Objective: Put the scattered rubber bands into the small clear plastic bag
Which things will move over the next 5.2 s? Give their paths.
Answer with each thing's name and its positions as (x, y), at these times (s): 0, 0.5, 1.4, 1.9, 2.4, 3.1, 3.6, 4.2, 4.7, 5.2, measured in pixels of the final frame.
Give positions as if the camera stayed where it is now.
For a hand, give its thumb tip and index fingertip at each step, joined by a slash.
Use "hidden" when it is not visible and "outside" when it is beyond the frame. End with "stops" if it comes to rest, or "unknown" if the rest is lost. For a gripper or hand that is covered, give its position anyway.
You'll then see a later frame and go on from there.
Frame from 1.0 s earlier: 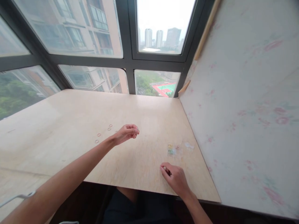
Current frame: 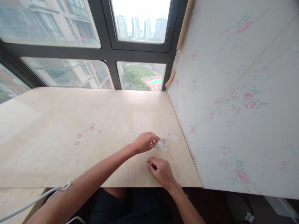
small rubber band: (100, 131) (100, 131) (100, 131) (99, 135) (108, 136) (163, 144) hidden hidden hidden hidden
small rubber band: (77, 143) (77, 143) (77, 143) (77, 143) (77, 143) (77, 143) (77, 143) (77, 143) (74, 145) (100, 140)
left hand: (156, 143)/(161, 142) (146, 153)/(149, 156) (111, 166)/(112, 166) (110, 163)/(109, 165) (110, 164)/(110, 165) (111, 163)/(112, 164) (110, 162)/(110, 163) (74, 148)/(73, 143) (71, 147)/(71, 149) (97, 142)/(98, 142)
right hand: (149, 162)/(147, 164) (148, 162)/(146, 164) (101, 135)/(101, 131) (97, 136)/(102, 135) (108, 138)/(108, 139) (165, 145)/(165, 147) (167, 151)/(168, 152) (165, 163)/(168, 161) stops

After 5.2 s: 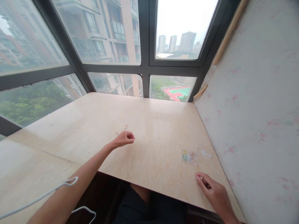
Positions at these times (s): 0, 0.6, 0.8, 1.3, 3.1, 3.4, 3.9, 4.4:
small rubber band: (134, 139) (194, 154) (194, 158) hidden hidden hidden hidden hidden
small rubber band: (126, 129) (126, 129) (126, 129) (126, 129) (131, 137) (148, 135) (193, 155) (193, 157)
left hand: (133, 141)/(133, 141) (192, 155)/(197, 154) (193, 157)/(197, 160) (195, 157)/(198, 158) unknown
right hand: (197, 178)/(196, 176) (200, 176)/(196, 175) (201, 175)/(197, 176) (200, 176)/(197, 175) (131, 137)/(132, 138) (148, 137)/(148, 137) (195, 157)/(194, 160) (197, 159)/(195, 162)

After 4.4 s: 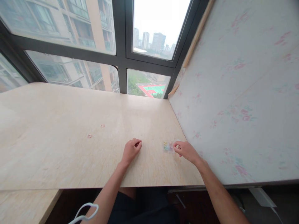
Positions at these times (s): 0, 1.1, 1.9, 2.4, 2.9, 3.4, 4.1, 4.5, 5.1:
small red rubber band: (90, 136) (90, 138) (118, 134) (175, 147) hidden hidden hidden hidden hidden
small red rubber band: (103, 126) (103, 126) (103, 126) (103, 126) (103, 126) (103, 126) (103, 126) (103, 129) (135, 131)
left hand: (140, 143)/(142, 144) (89, 137)/(90, 138) (117, 135)/(116, 138) (173, 147)/(174, 148) (172, 147)/(172, 149) (147, 143)/(147, 145) (134, 150)/(132, 154) (134, 149)/(132, 153) (134, 145)/(132, 151)
right hand: (175, 148)/(174, 151) (168, 165)/(168, 165) (168, 165)/(167, 165) (170, 164)/(167, 164) (171, 163)/(168, 163) (168, 162)/(167, 163) (102, 127)/(103, 125) (101, 130)/(104, 127) (134, 131)/(135, 133)

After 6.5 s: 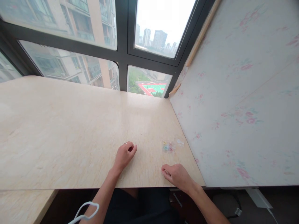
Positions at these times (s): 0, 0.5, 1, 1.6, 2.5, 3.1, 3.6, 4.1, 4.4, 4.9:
small red rubber band: (163, 172) (169, 153) (171, 148) hidden hidden hidden hidden hidden hidden hidden
clear plastic lid: (179, 142) (179, 142) (179, 142) (179, 142) (180, 135) (164, 147) (166, 148) (172, 145) stops
left hand: (135, 146)/(131, 152) (135, 146)/(131, 152) (135, 146)/(131, 152) (135, 146)/(132, 152) (136, 145)/(131, 152) (155, 160)/(151, 141) (162, 157)/(163, 138) (169, 152)/(171, 135) (169, 152)/(171, 137) (168, 152)/(168, 137)
right hand: (164, 170)/(164, 173) (171, 156)/(170, 159) (173, 147)/(172, 149) (182, 147)/(182, 138) (177, 139)/(182, 129) (171, 145)/(156, 147) (175, 151)/(172, 139) (173, 152)/(174, 135) (173, 152)/(172, 137) (172, 151)/(171, 137)

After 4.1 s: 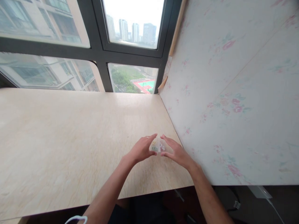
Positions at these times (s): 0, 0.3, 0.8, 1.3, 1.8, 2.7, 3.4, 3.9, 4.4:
left hand: (156, 154)/(158, 135) (157, 153)/(158, 137) (156, 153)/(156, 136) (157, 153)/(158, 138) (156, 153)/(158, 141) (156, 154)/(155, 139) (158, 154)/(154, 139) (156, 155)/(155, 141) (150, 155)/(149, 145)
right hand: (161, 154)/(161, 134) (161, 152)/(160, 136) (161, 152)/(159, 136) (161, 152)/(160, 136) (161, 152)/(159, 137) (160, 150)/(156, 139) (164, 153)/(158, 143) (171, 155)/(163, 145) (169, 173)/(162, 170)

